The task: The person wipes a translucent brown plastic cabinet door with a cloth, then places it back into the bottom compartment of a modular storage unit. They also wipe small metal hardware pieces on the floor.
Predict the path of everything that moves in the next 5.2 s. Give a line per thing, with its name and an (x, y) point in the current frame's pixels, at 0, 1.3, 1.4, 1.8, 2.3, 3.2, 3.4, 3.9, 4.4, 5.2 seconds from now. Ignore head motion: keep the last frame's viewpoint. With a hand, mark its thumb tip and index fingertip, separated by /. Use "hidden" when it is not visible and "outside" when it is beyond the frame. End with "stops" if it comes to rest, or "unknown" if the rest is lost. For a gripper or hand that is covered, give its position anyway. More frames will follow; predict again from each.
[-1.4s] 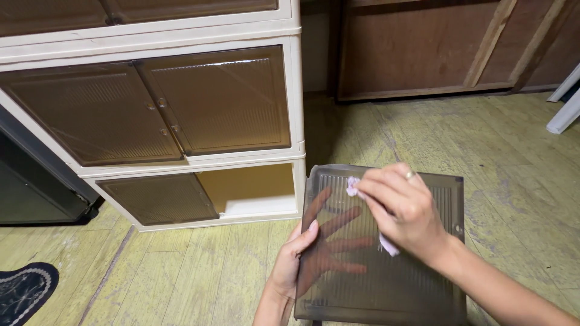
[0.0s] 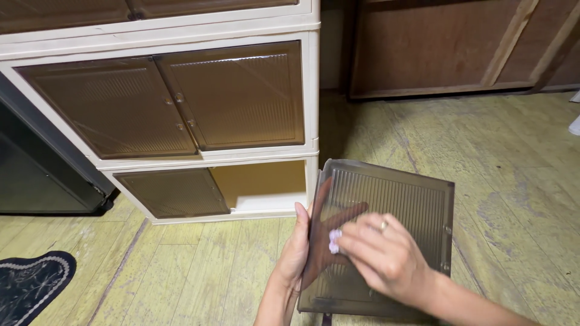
translucent brown plastic cabinet door: (379, 240) (389, 256) (389, 254) (377, 241) (389, 244) (374, 236) (374, 232) (384, 241) (399, 259) (387, 234)
light pink cloth: (337, 241) (348, 229) (344, 224) (383, 214) (372, 216) (385, 214) (361, 238) (420, 199) (372, 245) (350, 256)
left hand: (293, 199)/(331, 177) (346, 231)/(347, 208) (342, 227)/(344, 205) (343, 231)/(342, 194) (349, 238)/(346, 199) (343, 241)/(336, 195) (344, 240)/(336, 193) (349, 252)/(339, 205) (355, 245)/(351, 213) (316, 220)/(325, 197)
right hand: (346, 247)/(336, 233) (339, 207)/(338, 195) (336, 217)/(334, 205) (372, 187)/(373, 180) (363, 185)/(363, 182) (372, 179)/(376, 174) (352, 203)/(351, 195) (399, 168)/(402, 166) (342, 214)/(340, 205) (334, 228)/(331, 215)

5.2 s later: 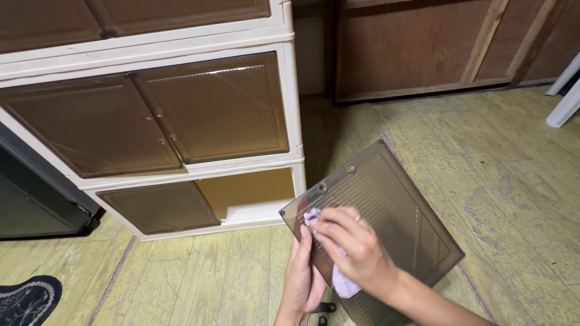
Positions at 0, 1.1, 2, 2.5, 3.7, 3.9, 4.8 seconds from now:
light pink cloth: (337, 263) (354, 241) (387, 219) (386, 207) (380, 220) (364, 246) (377, 240)
left hand: (303, 227)/(311, 204) (321, 228)/(323, 200) (321, 241)/(316, 202) (326, 269)/(321, 207) (327, 272)/(325, 209) (327, 268)/(323, 209) (331, 267)/(325, 206)
right hand: (320, 235)/(317, 222) (344, 207)/(339, 192) (377, 189)/(384, 173) (378, 173)/(376, 160) (375, 186)/(370, 176) (356, 208)/(351, 198) (371, 202)/(366, 195)

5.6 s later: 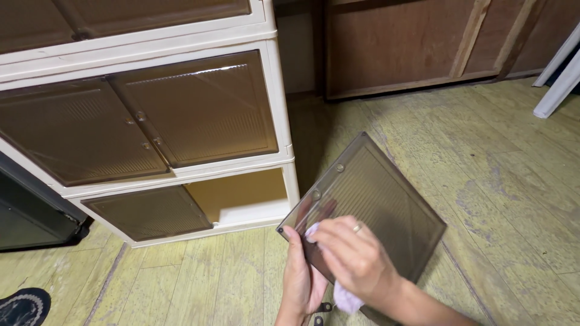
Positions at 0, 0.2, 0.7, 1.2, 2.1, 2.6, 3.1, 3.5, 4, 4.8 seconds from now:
translucent brown plastic cabinet door: (364, 226) (367, 231) (361, 224) (360, 231) (356, 224) (343, 220) (333, 209) (332, 211) (360, 182) (356, 197)
light pink cloth: (340, 281) (377, 227) (337, 290) (387, 208) (375, 230) (399, 222) (391, 241) (441, 207) (454, 223) (394, 205)
left hand: (282, 230)/(314, 206) (284, 230)/(313, 203) (277, 232)/(302, 203) (281, 230)/(316, 203) (262, 234)/(293, 202) (255, 236)/(282, 201) (243, 235)/(264, 199) (241, 234)/(266, 202) (312, 218)/(280, 211) (326, 232)/(322, 205)
right hand: (326, 247)/(320, 235) (370, 188)/(363, 181) (321, 250)/(314, 236) (382, 169)/(380, 159) (366, 192)/(364, 184) (394, 188)/(393, 181) (382, 207)/(380, 200) (419, 170)/(416, 168) (424, 185)/(429, 183) (384, 174)/(389, 156)

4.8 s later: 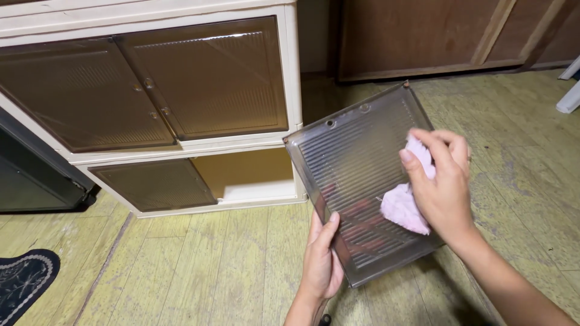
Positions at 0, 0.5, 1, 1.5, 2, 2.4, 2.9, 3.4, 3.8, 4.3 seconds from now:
translucent brown plastic cabinet door: (367, 181) (383, 191) (396, 189) (378, 196) (378, 198) (345, 171) (315, 179) (324, 170) (329, 178) (332, 181)
light pink cloth: (408, 192) (390, 198) (362, 251) (351, 284) (338, 248) (380, 271) (428, 243) (388, 247) (374, 252) (382, 229)
left hand: (334, 215)/(331, 188) (307, 207)/(334, 183) (302, 199)/(338, 184) (291, 203)/(325, 190) (293, 192)/(322, 185) (282, 186)/(296, 178) (273, 193)/(278, 186) (286, 199)/(291, 190) (287, 204)/(295, 195) (295, 207)/(304, 200)
right hand: (400, 159)/(407, 140) (384, 174)/(378, 156) (342, 214)/(337, 201) (321, 246)/(311, 232) (325, 215)/(307, 200) (387, 257)/(359, 249) (418, 214)/(412, 203) (381, 218)/(382, 209) (377, 211)/(380, 208) (373, 194)/(377, 191)

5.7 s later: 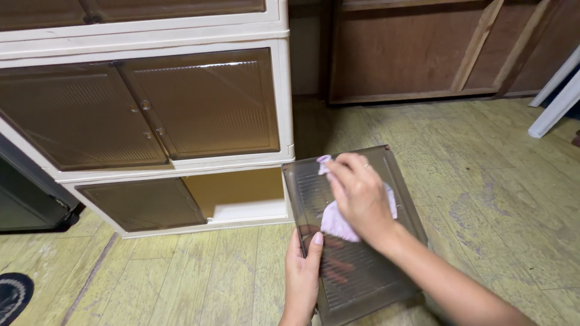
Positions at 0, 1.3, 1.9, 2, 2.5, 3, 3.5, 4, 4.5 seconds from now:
translucent brown plastic cabinet door: (355, 234) (353, 231) (346, 227) (347, 226) (359, 240) (365, 242) (348, 240) (340, 241) (359, 250)
light pink cloth: (344, 208) (348, 204) (340, 250) (327, 245) (339, 217) (310, 246) (325, 254) (330, 251) (363, 203)
left hand: (318, 236)/(322, 228) (324, 231)/(309, 199) (277, 215)/(301, 200) (289, 215)/(309, 201) (320, 266)/(304, 197) (327, 247)/(308, 203) (327, 243)/(303, 195) (324, 251)/(308, 192) (337, 277)/(323, 205)
right hand: (333, 174)/(332, 161) (346, 173)/(341, 159) (305, 245)/(297, 236) (314, 212)/(311, 201) (325, 182)/(326, 177) (300, 221)/(300, 215) (300, 232)/(306, 226) (307, 218)/(316, 215) (364, 173)/(365, 167)

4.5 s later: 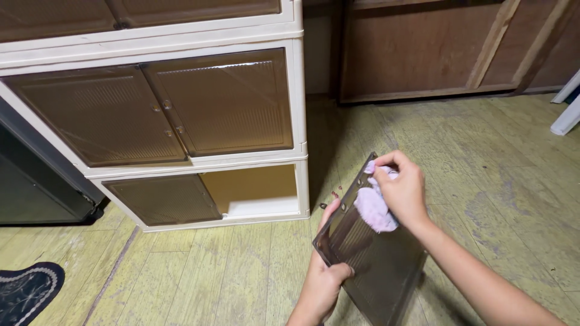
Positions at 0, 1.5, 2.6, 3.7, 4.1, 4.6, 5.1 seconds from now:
translucent brown plastic cabinet door: (372, 246) (359, 245) (346, 240) (328, 233) (328, 234) (353, 263) (361, 259)
light pink cloth: (376, 201) (377, 212) (353, 230) (396, 236) (403, 237) (401, 245) (363, 250)
left hand: (350, 273)/(336, 202) (325, 236)/(305, 192) (334, 252)/(312, 188) (277, 223)/(267, 192) (267, 248)/(276, 203) (317, 236)/(313, 188) (327, 245)/(322, 189)
right hand: (377, 171)/(378, 166) (382, 174)/(389, 171) (353, 196)/(355, 185) (400, 199)/(399, 187) (400, 195)/(401, 182) (378, 204)/(373, 193) (336, 206)/(342, 200)

